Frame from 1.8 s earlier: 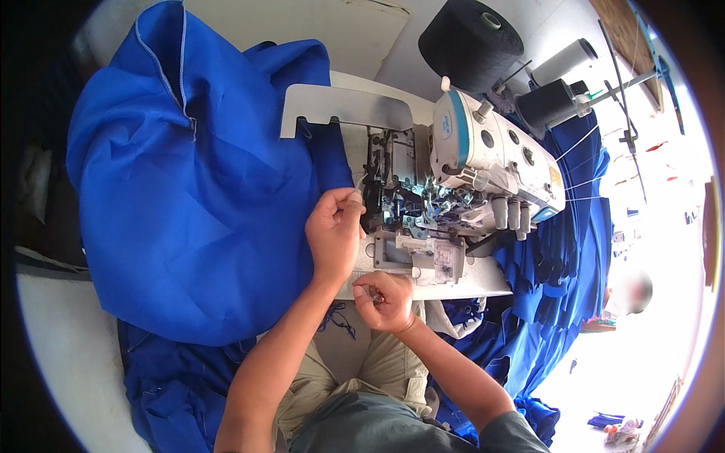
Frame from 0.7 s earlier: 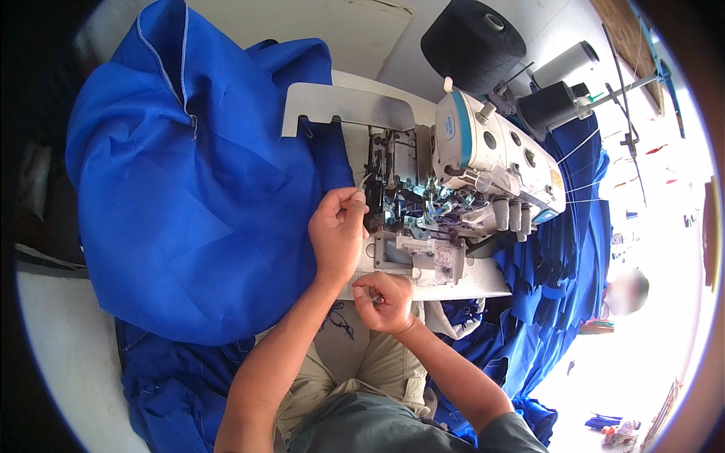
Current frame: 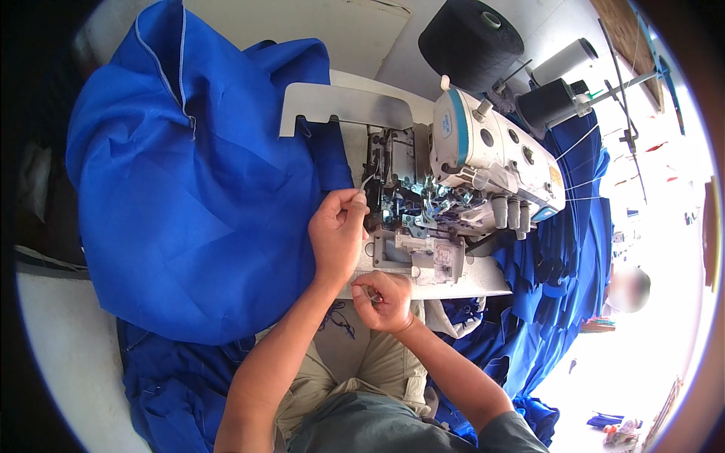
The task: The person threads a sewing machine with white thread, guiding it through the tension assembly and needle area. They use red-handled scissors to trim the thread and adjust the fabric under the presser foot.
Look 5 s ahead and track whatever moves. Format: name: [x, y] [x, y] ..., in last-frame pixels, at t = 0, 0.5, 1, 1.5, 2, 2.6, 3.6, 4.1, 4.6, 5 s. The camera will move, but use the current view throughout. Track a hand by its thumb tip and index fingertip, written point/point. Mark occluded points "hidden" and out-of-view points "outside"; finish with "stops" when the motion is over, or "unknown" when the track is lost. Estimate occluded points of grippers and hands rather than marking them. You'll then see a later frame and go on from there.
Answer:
curved metal tweezers: [365, 215] [362, 217] [352, 229] [362, 231] [364, 223] [351, 265] [336, 279] [339, 268] [345, 265] [345, 264]
red-handled thread snips: [374, 296] [372, 296] [367, 295] [359, 295] [361, 296] [384, 312] [402, 242] [392, 236] [388, 234] [386, 233]
left hand: [362, 196]/[364, 198] [360, 199]/[361, 197] [356, 208]/[355, 208] [365, 199]/[362, 210] [366, 196]/[364, 204] [358, 238]/[353, 245] [337, 292]/[333, 291] [341, 275]/[334, 276] [349, 273]/[342, 273] [348, 270]/[341, 271]
right hand: [357, 287]/[360, 286] [357, 289]/[359, 285] [356, 292]/[357, 287] [352, 294]/[355, 287] [354, 297]/[359, 290] [365, 303]/[366, 306] [373, 252]/[386, 261] [368, 252]/[374, 260] [367, 253]/[371, 259] [364, 254]/[367, 257]

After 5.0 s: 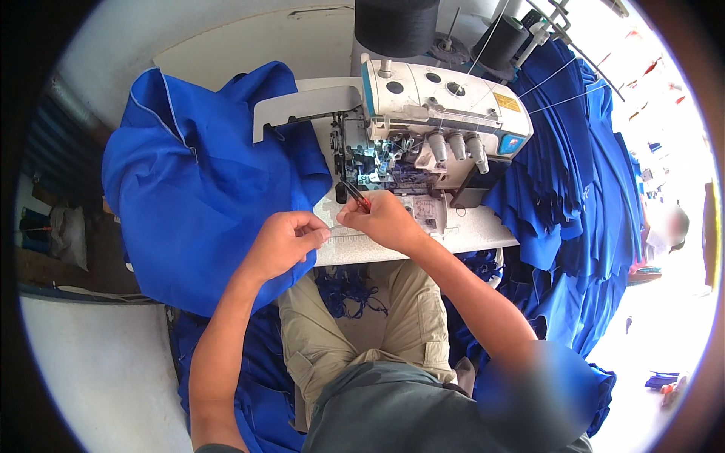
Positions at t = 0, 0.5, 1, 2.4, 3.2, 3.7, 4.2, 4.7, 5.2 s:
curved metal tweezers: [325, 230] [319, 219] [336, 202] hidden [351, 198] [348, 199] [346, 202] [347, 201] [314, 228]
red-handled thread snips: [358, 198] [386, 220] [368, 256] [375, 253] [375, 254] [374, 254] [372, 256] [371, 258] [371, 244]
left hand: [327, 234]/[325, 237] [320, 223]/[320, 226] [334, 179]/[333, 186] unknown
right hand: [341, 219]/[347, 222] [357, 221]/[359, 228] [350, 253]/[353, 257] [362, 253]/[367, 261] [361, 253]/[367, 261] [360, 253]/[365, 261] [358, 254]/[363, 261] [356, 255]/[361, 262] [354, 241]/[351, 246]

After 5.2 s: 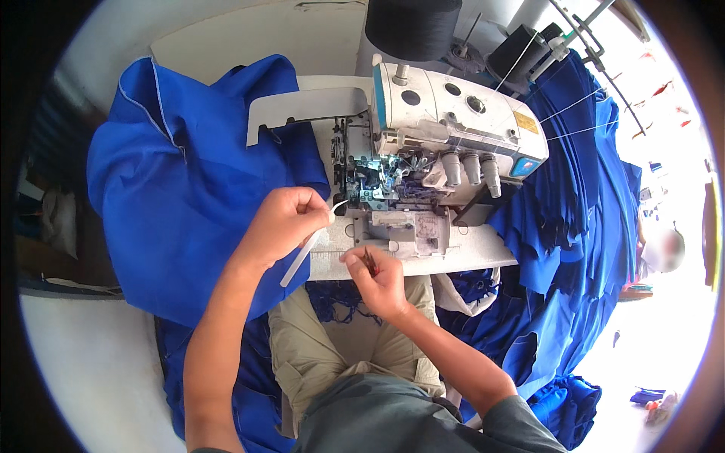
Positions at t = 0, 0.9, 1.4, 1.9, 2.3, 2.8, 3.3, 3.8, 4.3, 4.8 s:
curved metal tweezers: [310, 243] [302, 259] [302, 262] hidden hidden hidden [311, 231] [309, 255] [315, 256] [324, 260]
red-handled thread snips: [369, 262] [409, 228] [386, 217] [384, 216] [381, 217] [381, 219] [383, 242] [381, 249] [381, 251] [384, 256]
white sewing thread: hidden hidden [349, 220] [345, 214] [341, 219] [343, 218] [348, 236] [341, 246] [350, 245] [357, 248]
left hand: [330, 214]/[327, 220] [327, 237]/[323, 239] [321, 240]/[318, 244] [319, 217]/[327, 214] [338, 229]/[331, 225] [341, 221]/[335, 227] [345, 234]/[340, 237] [333, 236]/[336, 242] [342, 238]/[345, 245] [345, 238]/[359, 245]
right hand: [351, 259]/[348, 262] [381, 229]/[366, 232] [354, 215]/[353, 221] [353, 215]/[354, 222] [349, 214]/[351, 222] [349, 213]/[346, 219] [356, 243]/[349, 243] [353, 254]/[344, 252] [352, 250]/[349, 254] [358, 254]/[358, 260]

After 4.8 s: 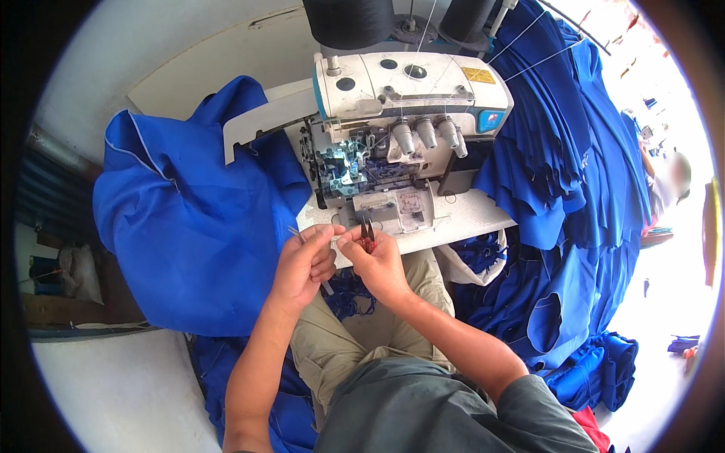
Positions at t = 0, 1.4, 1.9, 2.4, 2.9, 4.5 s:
curved metal tweezers: [310, 253] [311, 248] [311, 246] [310, 244] [312, 249] [316, 274]
left hand: [326, 228]/[342, 232] [331, 224]/[337, 235] [331, 222]/[335, 235] [330, 220]/[332, 235] [326, 221]/[337, 230] [326, 254]/[329, 254]

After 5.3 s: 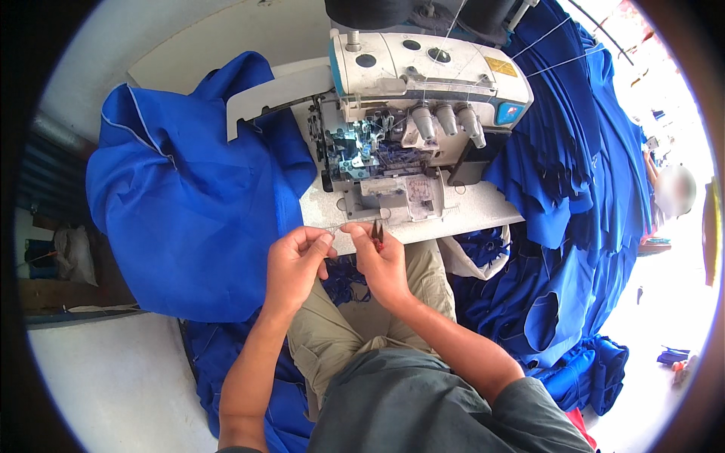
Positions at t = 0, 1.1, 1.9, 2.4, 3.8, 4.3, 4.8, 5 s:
curved metal tweezers: [317, 255] [327, 255] [327, 253] hidden [245, 188] [257, 195] [271, 190] [275, 179]
left hand: [328, 236]/[332, 239] [335, 237]/[339, 240] [330, 238]/[336, 239] [330, 238]/[333, 239] [245, 174]/[250, 174] [263, 180]/[268, 182] [272, 181]/[276, 182] [275, 180]/[279, 180]

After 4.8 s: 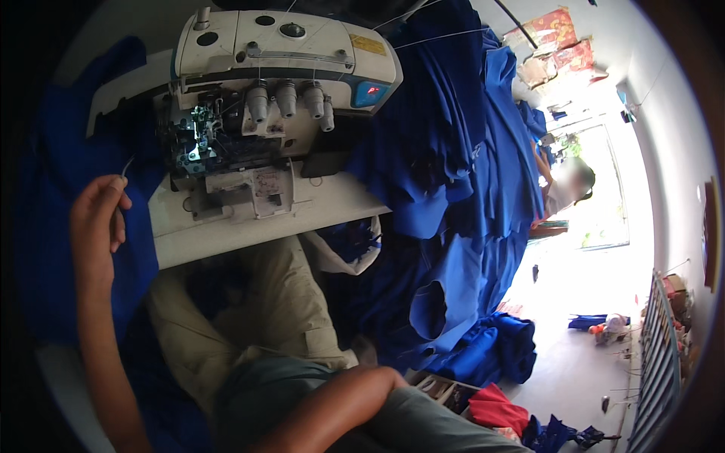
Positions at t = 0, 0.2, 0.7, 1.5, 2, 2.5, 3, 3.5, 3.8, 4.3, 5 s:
curved metal tweezers: [118, 193] [121, 179] [146, 163] [170, 154] [170, 153] [173, 155] [173, 156] [174, 156] [173, 157] stops
red-handled thread snips: hidden hidden hidden hidden [361, 209] [342, 209] stops
left hand: [118, 183]/[124, 183] [120, 181]/[126, 181] [144, 164]/[150, 169] [168, 150]/[174, 152] [171, 148]/[176, 155] [175, 147]/[177, 158] stops

